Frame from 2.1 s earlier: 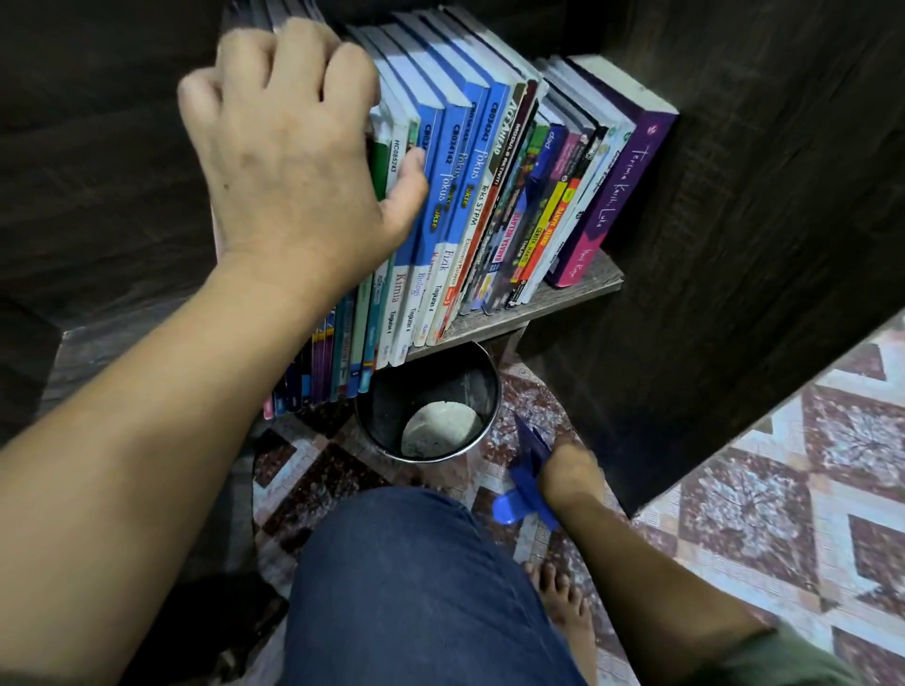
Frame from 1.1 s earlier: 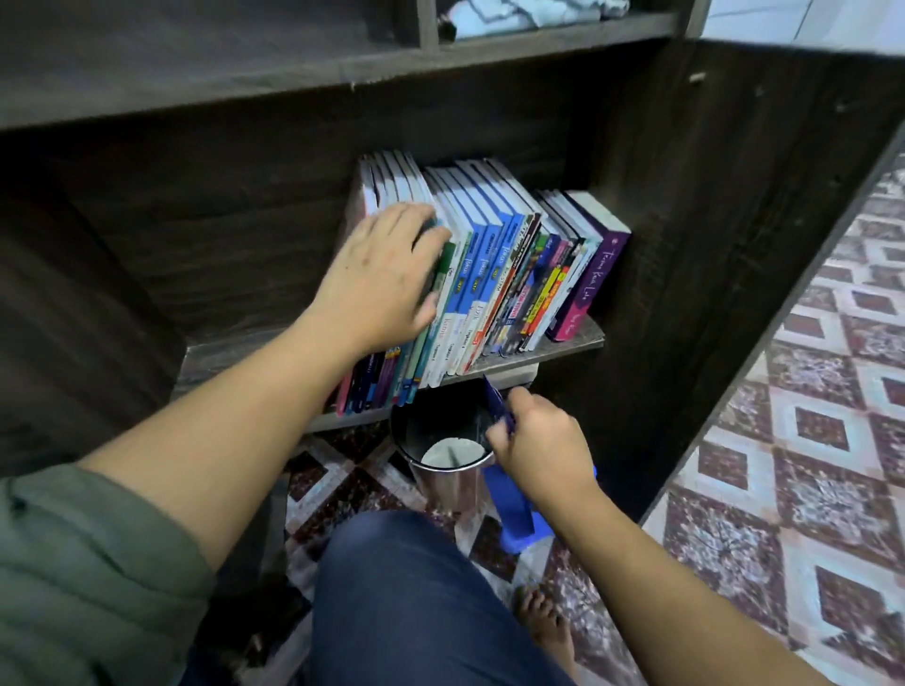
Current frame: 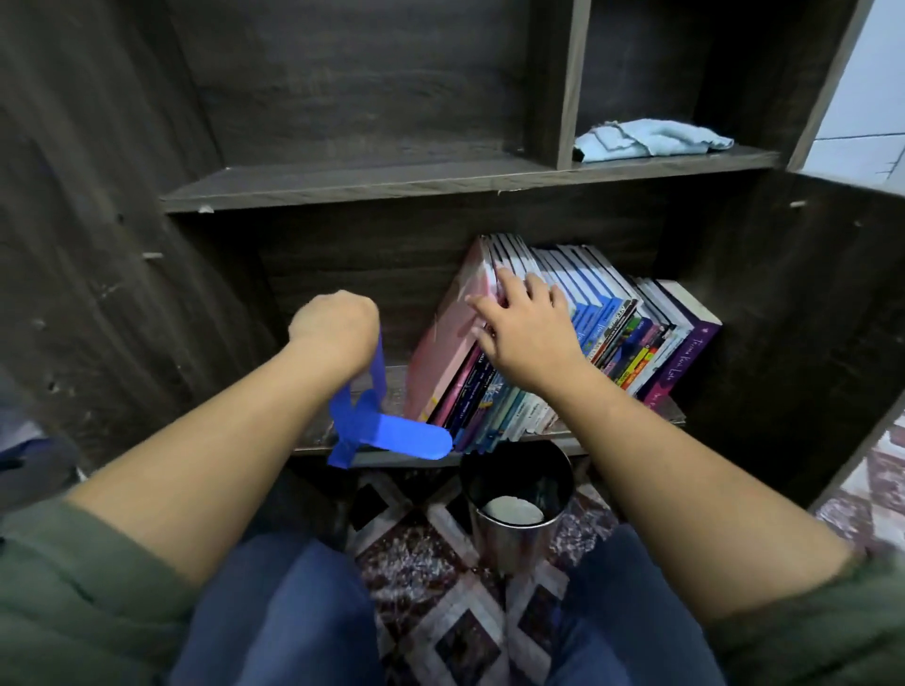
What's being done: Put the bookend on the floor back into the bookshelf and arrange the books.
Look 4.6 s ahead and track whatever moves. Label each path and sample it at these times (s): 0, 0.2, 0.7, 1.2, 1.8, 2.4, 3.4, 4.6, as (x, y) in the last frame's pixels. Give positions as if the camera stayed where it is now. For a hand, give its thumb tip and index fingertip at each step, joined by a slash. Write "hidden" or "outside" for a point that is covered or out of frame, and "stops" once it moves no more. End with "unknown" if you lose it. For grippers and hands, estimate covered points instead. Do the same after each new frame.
blue metal bookend: (365, 413) (338, 409) (314, 393) (314, 392) (323, 353) (323, 353) (323, 353) hidden
bunch of tall pink, navy and purple workbooks: (464, 354) (464, 354) (464, 354) (464, 354) (468, 362) (486, 331) (339, 321) (300, 340)
bunch of teal, green and blue textbooks: (523, 382) (523, 382) (523, 382) (523, 382) (523, 382) (523, 382) (523, 382) (507, 345)
left hand: (349, 325)/(346, 323) (318, 335)/(325, 332) (291, 340)/(284, 328) (296, 343)/(273, 330) (517, 298)/(519, 274) (526, 296)/(508, 272) (347, 283)/(291, 291) (273, 287)/(188, 269)
right hand: (478, 329)/(479, 299) (466, 328)/(484, 312) (467, 329)/(485, 318) (465, 334)/(482, 315) (552, 308)/(545, 281) (561, 324)/(545, 295) (513, 329)/(533, 299) (505, 330)/(593, 289)

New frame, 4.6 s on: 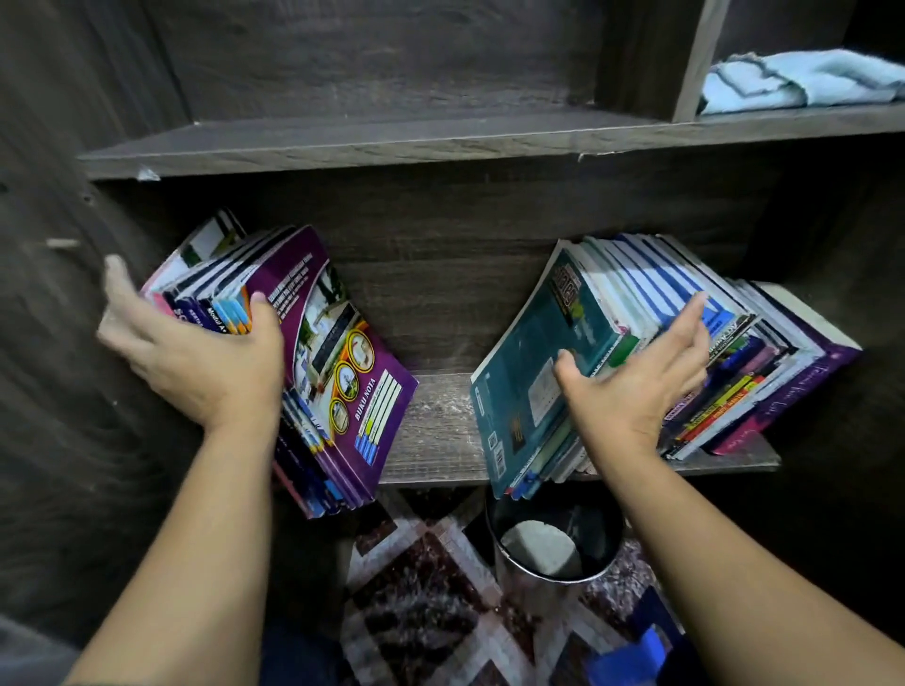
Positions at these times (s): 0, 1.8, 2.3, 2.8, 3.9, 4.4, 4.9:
bunch of tall pink, navy and purple workbooks: (290, 361) hidden hidden (222, 317) (211, 327) (228, 321) (231, 317)
bunch of teal, green and blue textbooks: (566, 368) hidden (344, 350) (328, 352) (296, 355) (326, 351) (324, 346)

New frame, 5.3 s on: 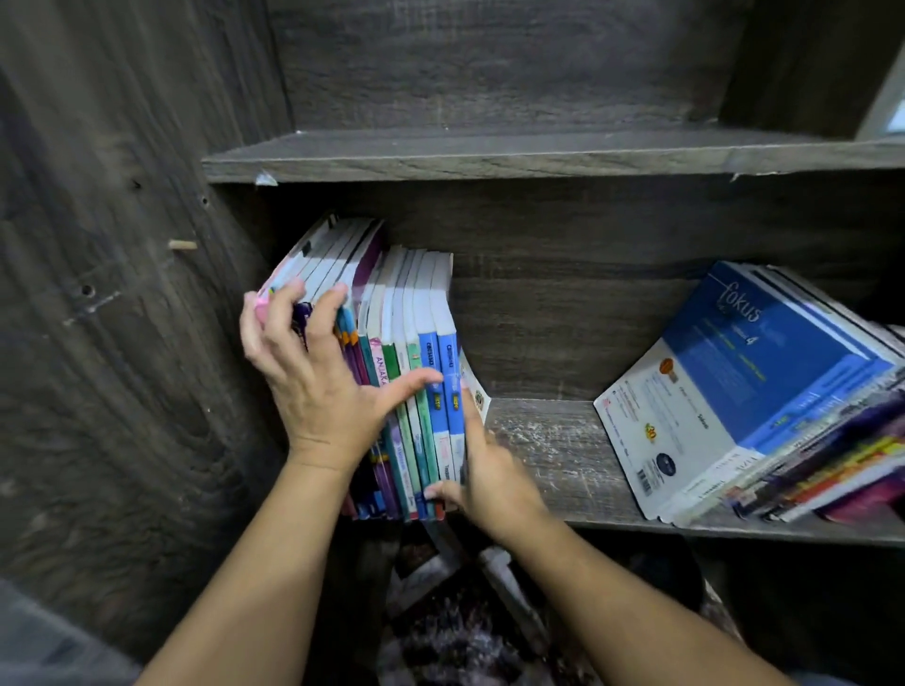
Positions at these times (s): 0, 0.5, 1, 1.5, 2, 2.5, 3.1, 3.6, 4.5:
bunch of tall pink, navy and purple workbooks: (328, 332) (324, 352) stops
bunch of teal, green and blue textbooks: (421, 375) (440, 377) stops
bunch of blue and dark-covered textbooks: (728, 389) (728, 389) (716, 389) (697, 385) (498, 366) (487, 374) stops
bunch of small colourful paperbacks: (827, 453) (827, 453) (827, 453) (827, 453) (827, 453) (827, 453) (827, 453) (770, 409) (707, 401)
left hand: (438, 359)/(332, 285) (449, 384)/(443, 324) (462, 387)/(450, 317) (448, 351)/(448, 317) (412, 357)/(433, 320) (442, 351)/(430, 315) (513, 367)/(475, 318) (510, 362)/(473, 318) (498, 339)/(485, 308)
right hand: (423, 492)/(465, 376) (598, 414)/(602, 353) (782, 380)/outside (702, 358)/(769, 358) (476, 364)/(519, 342) (463, 458)/(509, 367) (749, 401)/(805, 341) (766, 396)/(862, 354) (704, 366)/(752, 345)

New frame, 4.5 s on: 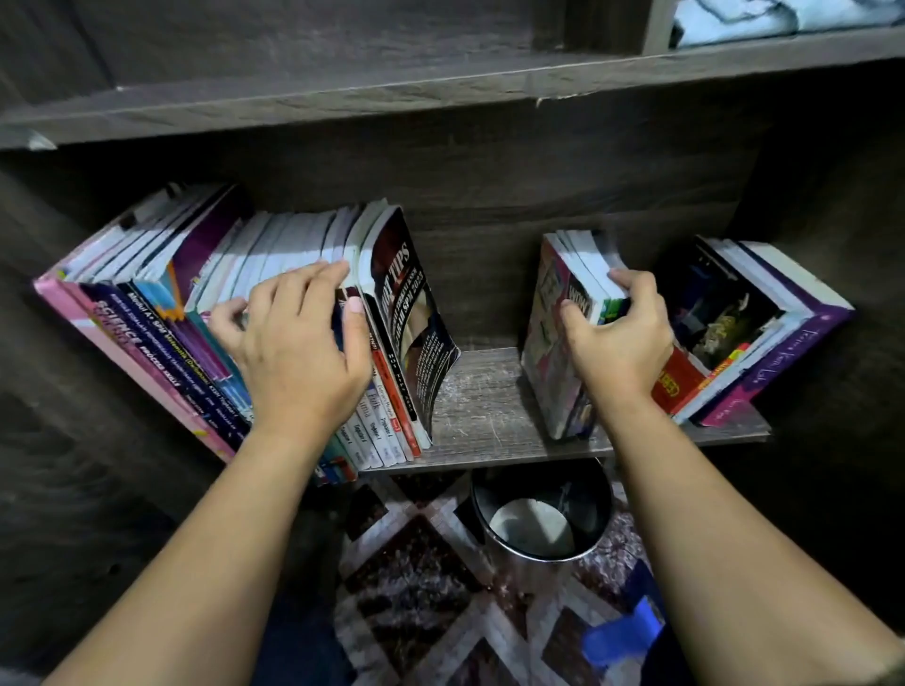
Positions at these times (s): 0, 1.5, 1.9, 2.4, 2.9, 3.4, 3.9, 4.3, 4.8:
bunch of small colourful paperbacks: (577, 332) (426, 337) stops
bunch of novels with thick purple book: (749, 332) (749, 332) (749, 332) (715, 335) (530, 315) (477, 324) (479, 315) (487, 320) (495, 334)
left hand: (349, 294)/(340, 264) (389, 323)/(331, 275) (390, 317)/(331, 282) (388, 313)/(333, 279) (388, 315)/(335, 276) (385, 332)/(337, 268) stops
right hand: (570, 299)/(612, 274) (511, 335)/(536, 298) (734, 317)/(816, 272) (682, 313)/(764, 270) (520, 318)/(562, 264) (466, 344)/(482, 295) (468, 353)/(476, 316) (456, 370)/(465, 348) (453, 368)/(535, 283)

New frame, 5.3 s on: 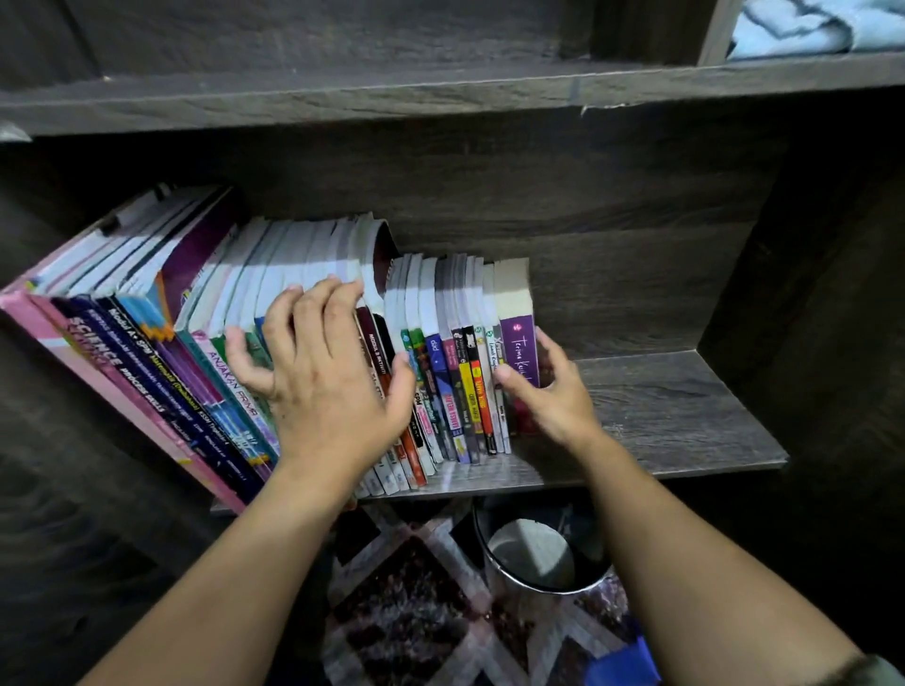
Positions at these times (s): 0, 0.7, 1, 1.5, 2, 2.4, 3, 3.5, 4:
blue metal bookend: (622, 665) (622, 665) (622, 665) (622, 665) (622, 665) (622, 665) (622, 665) (651, 647) (670, 660)
left hand: (398, 352)/(347, 292) (389, 320)/(346, 281) (393, 325)/(343, 278) (301, 356)/(155, 316) (260, 376)/(106, 311) (424, 342)/(387, 278) (546, 440)/(543, 398) (607, 476)/(624, 440) (611, 477)/(629, 437)
right hand: (485, 372)/(531, 327) (445, 415)/(521, 331) (425, 395)/(538, 300) (385, 392)/(413, 304) (351, 387)/(356, 324) (486, 365)/(550, 284) (566, 457)/(574, 416) (673, 649)/(681, 631) (706, 655)/(695, 650)

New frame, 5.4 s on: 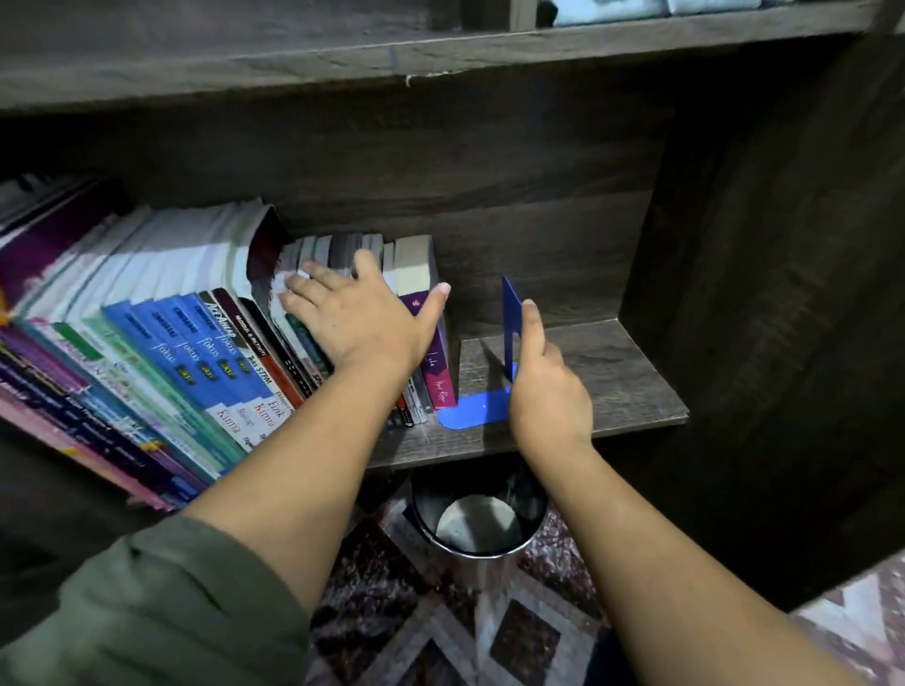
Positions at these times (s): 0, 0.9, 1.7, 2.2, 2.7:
blue metal bookend: (508, 361) (490, 332) (449, 340) (451, 342) hidden
bunch of small colourful paperbacks: (328, 304) (373, 323) (341, 329) stops
bunch of novels with thick purple book: (417, 328) (439, 324) (423, 326) stops
left hand: (443, 287)/(358, 278) (474, 286)/(386, 251) (382, 373)/(372, 268) (369, 377)/(371, 271) (337, 362)/(214, 289)
right hand: (535, 372)/(541, 293) (493, 354)/(485, 333) (442, 338)/(440, 309) (445, 346)/(449, 306) (422, 364)/(444, 276)

